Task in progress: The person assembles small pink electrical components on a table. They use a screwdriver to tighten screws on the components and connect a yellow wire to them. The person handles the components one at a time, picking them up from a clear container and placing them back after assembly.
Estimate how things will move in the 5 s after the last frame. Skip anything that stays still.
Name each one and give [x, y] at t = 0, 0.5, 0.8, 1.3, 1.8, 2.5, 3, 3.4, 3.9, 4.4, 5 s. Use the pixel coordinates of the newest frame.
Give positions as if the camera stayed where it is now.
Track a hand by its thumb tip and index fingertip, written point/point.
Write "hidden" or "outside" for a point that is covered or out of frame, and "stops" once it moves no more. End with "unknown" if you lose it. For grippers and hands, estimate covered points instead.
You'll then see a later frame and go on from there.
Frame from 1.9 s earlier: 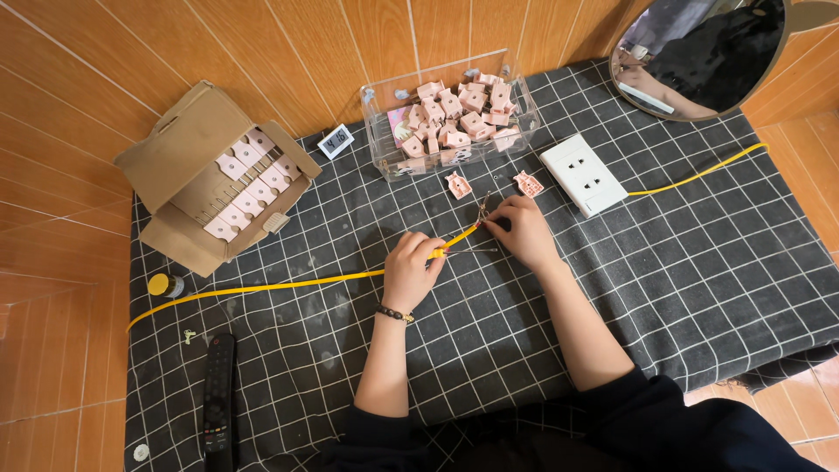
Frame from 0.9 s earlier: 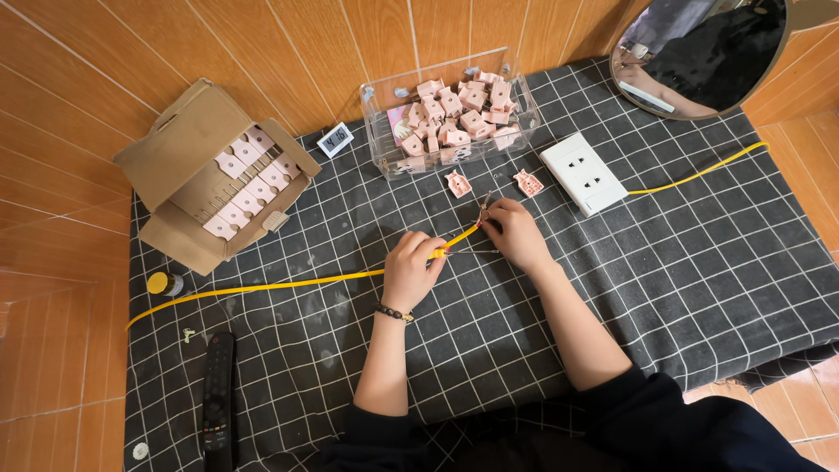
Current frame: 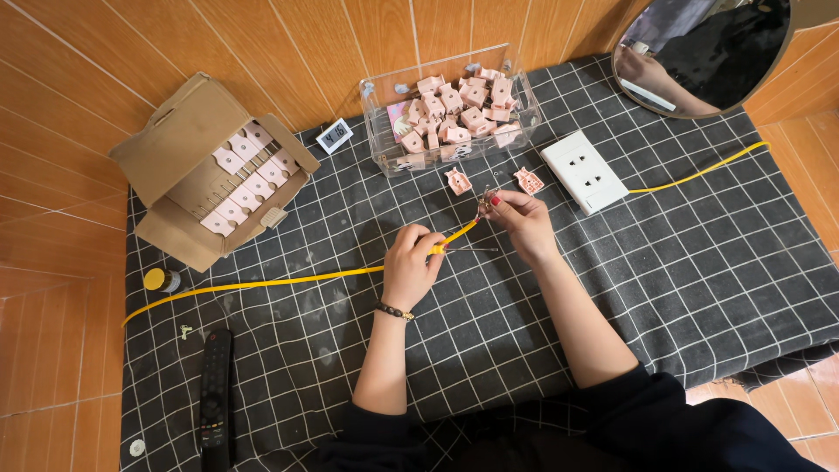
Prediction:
left hand: [439, 253]/[441, 240] [441, 249]/[444, 238] [442, 251]/[444, 241] [442, 251]/[445, 242] [441, 252]/[443, 243] [441, 252]/[445, 242] [438, 251]/[441, 241] [430, 244]/[425, 220] [430, 237]/[424, 232] [424, 232]/[426, 232] [428, 239]/[433, 237]
right hand: [490, 196]/[488, 193] [484, 205]/[486, 199] [486, 205]/[487, 199] [488, 199]/[487, 197] [490, 200]/[489, 196] [488, 200]/[485, 195] [488, 203]/[483, 196] [484, 199]/[480, 195] [479, 200]/[476, 196] [475, 205]/[473, 200] [474, 209]/[472, 206]

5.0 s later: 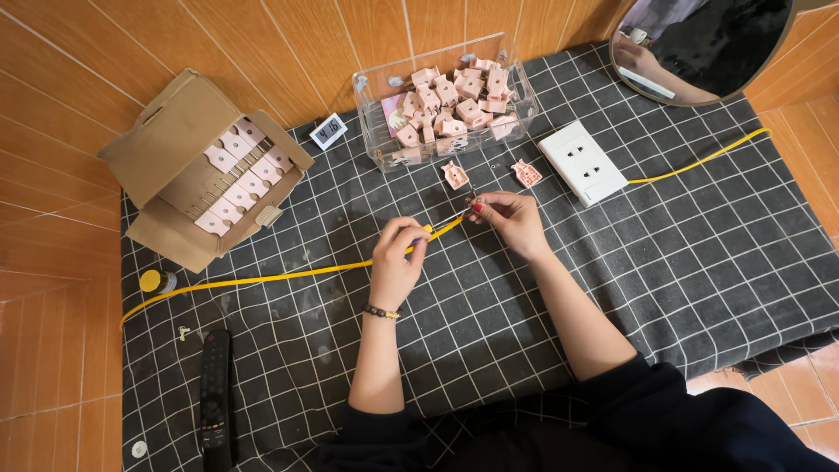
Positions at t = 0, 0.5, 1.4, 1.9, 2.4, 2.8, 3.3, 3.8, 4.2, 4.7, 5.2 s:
left hand: [424, 234]/[429, 232] [419, 230]/[416, 227] [423, 232]/[419, 228] [411, 229]/[411, 234] [406, 227]/[411, 233] [409, 229]/[411, 214] [419, 235]/[420, 219] [412, 235]/[420, 225] [409, 226]/[414, 229] [412, 229]/[418, 223] [417, 230]/[423, 220]

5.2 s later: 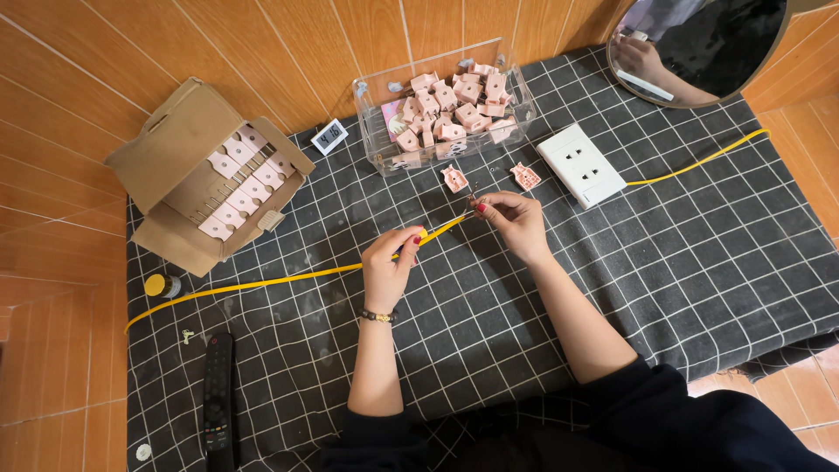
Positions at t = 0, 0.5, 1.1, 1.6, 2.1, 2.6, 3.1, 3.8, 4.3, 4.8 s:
yellow-handled screwdriver: [419, 235] [405, 228] [399, 232] stops
pink plug casing half: [524, 176] [524, 176] [524, 176] [523, 171] [504, 205] [499, 200] [495, 196] [494, 194] [488, 193] [484, 195]
left hand: [416, 233]/[422, 223] [401, 224]/[405, 214] [414, 230]/[413, 219] [441, 239]/[440, 230] [440, 241]/[438, 233] [439, 241]/[437, 231] [438, 241]/[438, 231] [440, 243]/[443, 227] stops
right hand: [472, 203]/[472, 201] [470, 196]/[470, 191] [472, 197]/[469, 194] [490, 186]/[492, 175] [480, 201]/[486, 194] [487, 205]/[499, 186] [487, 199]/[491, 174] [484, 194]/[478, 188] [482, 198]/[476, 182] [478, 202]/[471, 181]

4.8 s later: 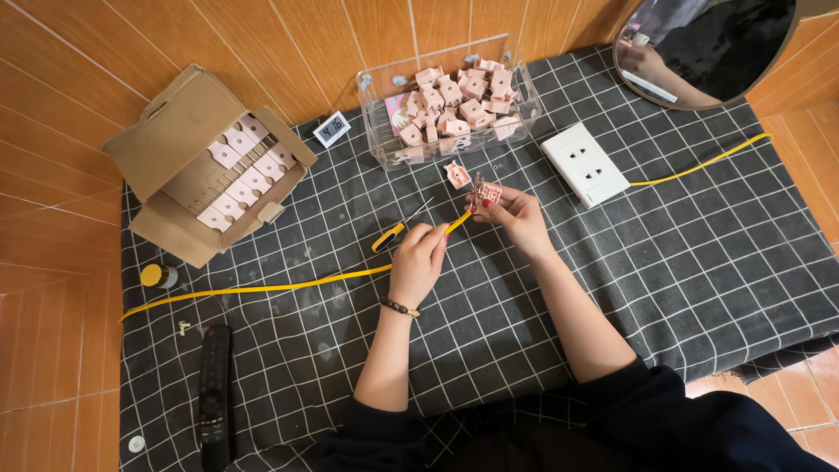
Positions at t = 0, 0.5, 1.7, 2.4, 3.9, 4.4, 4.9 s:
yellow cable: [309, 283] [309, 286] [311, 290] [308, 295] stops
pink plug casing half: [489, 193] [484, 196] [483, 200] [456, 223] stops
left hand: [444, 235]/[449, 223] [445, 235]/[450, 222] [453, 240]/[465, 227] [446, 229]/[446, 211] [457, 236]/[452, 198] stops
right hand: [483, 199]/[476, 179] [476, 206]/[472, 178] [483, 189]/[472, 185] [452, 228]/[445, 218] [449, 214]/[441, 210] [446, 215]/[440, 202] [448, 215]/[439, 212]

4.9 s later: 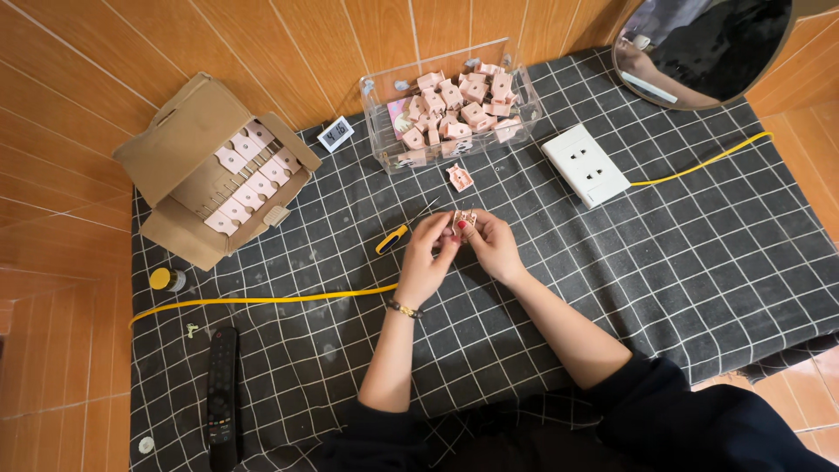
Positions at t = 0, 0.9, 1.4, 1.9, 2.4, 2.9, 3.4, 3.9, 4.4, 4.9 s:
yellow cable: [312, 298] [318, 292] [319, 295] [316, 294] [314, 295] [315, 296] [316, 296] [316, 296] [313, 297] [301, 312]
pink plug casing half: [463, 222] [470, 217] [468, 217] [466, 218] [467, 217] [469, 219] [470, 226] [468, 221] [469, 225] [426, 304]
pink plug casing half: [459, 177] [429, 213] [430, 231] [432, 221] [452, 222] [458, 224] [464, 225] [461, 221] [467, 223] [427, 300]
left hand: [460, 232]/[458, 200] [416, 199]/[422, 187] [441, 247]/[433, 213] [440, 233]/[433, 207] [462, 238]/[454, 213] [465, 239]/[461, 218] [469, 241]/[472, 224] [458, 240]/[468, 225] [466, 244]/[470, 211] [456, 227]/[456, 212]
right hand: [449, 215]/[441, 212] [457, 206]/[450, 205] [457, 212]/[449, 206] [455, 213]/[447, 206] [457, 215]/[449, 208] [455, 216]/[448, 208] [455, 223]/[445, 210] [461, 232]/[446, 218] [453, 223]/[449, 217] [426, 302]/[415, 292]

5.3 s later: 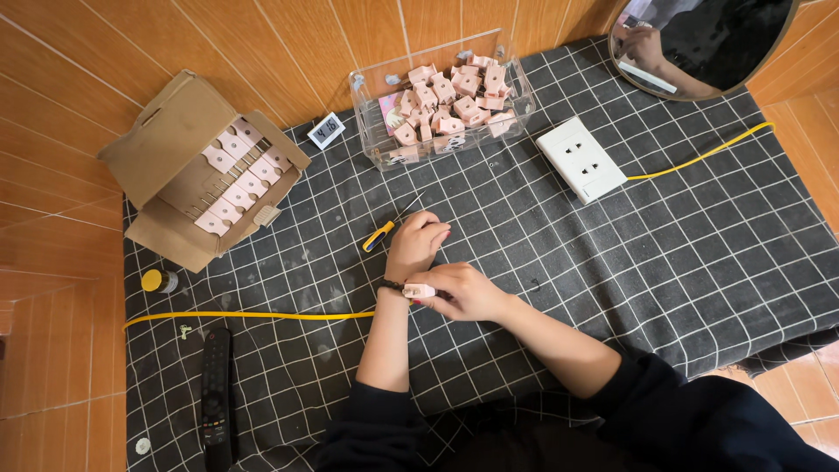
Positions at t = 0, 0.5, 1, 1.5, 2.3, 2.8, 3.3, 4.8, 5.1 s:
yellow cable: [288, 316] [299, 310] [300, 299] [301, 298] [298, 302] [297, 301] [294, 299] [301, 292] [307, 291]
pink plug casing half: [418, 294] [444, 239] [455, 219] [453, 220] [440, 222] [437, 219] [436, 216] [455, 211] [470, 197]
pink plug casing half: [418, 290] [442, 236] [453, 216] [450, 218] [437, 219] [435, 216] [434, 213] [453, 209] [469, 194]
left hand: [455, 226]/[456, 221] [420, 214]/[422, 215] [445, 227]/[451, 223] [449, 227]/[450, 225] [443, 211]/[439, 202] [439, 209]/[437, 202] [436, 212]/[435, 201] [416, 217]/[417, 201] [393, 236]/[395, 214]
right hand: [416, 296]/[405, 282] [428, 251]/[426, 235] [441, 225]/[444, 193] [441, 229]/[443, 192] [432, 239]/[441, 194] [489, 164]/[484, 158] [459, 183]/[457, 181] [446, 213]/[442, 205] [464, 196]/[461, 188]

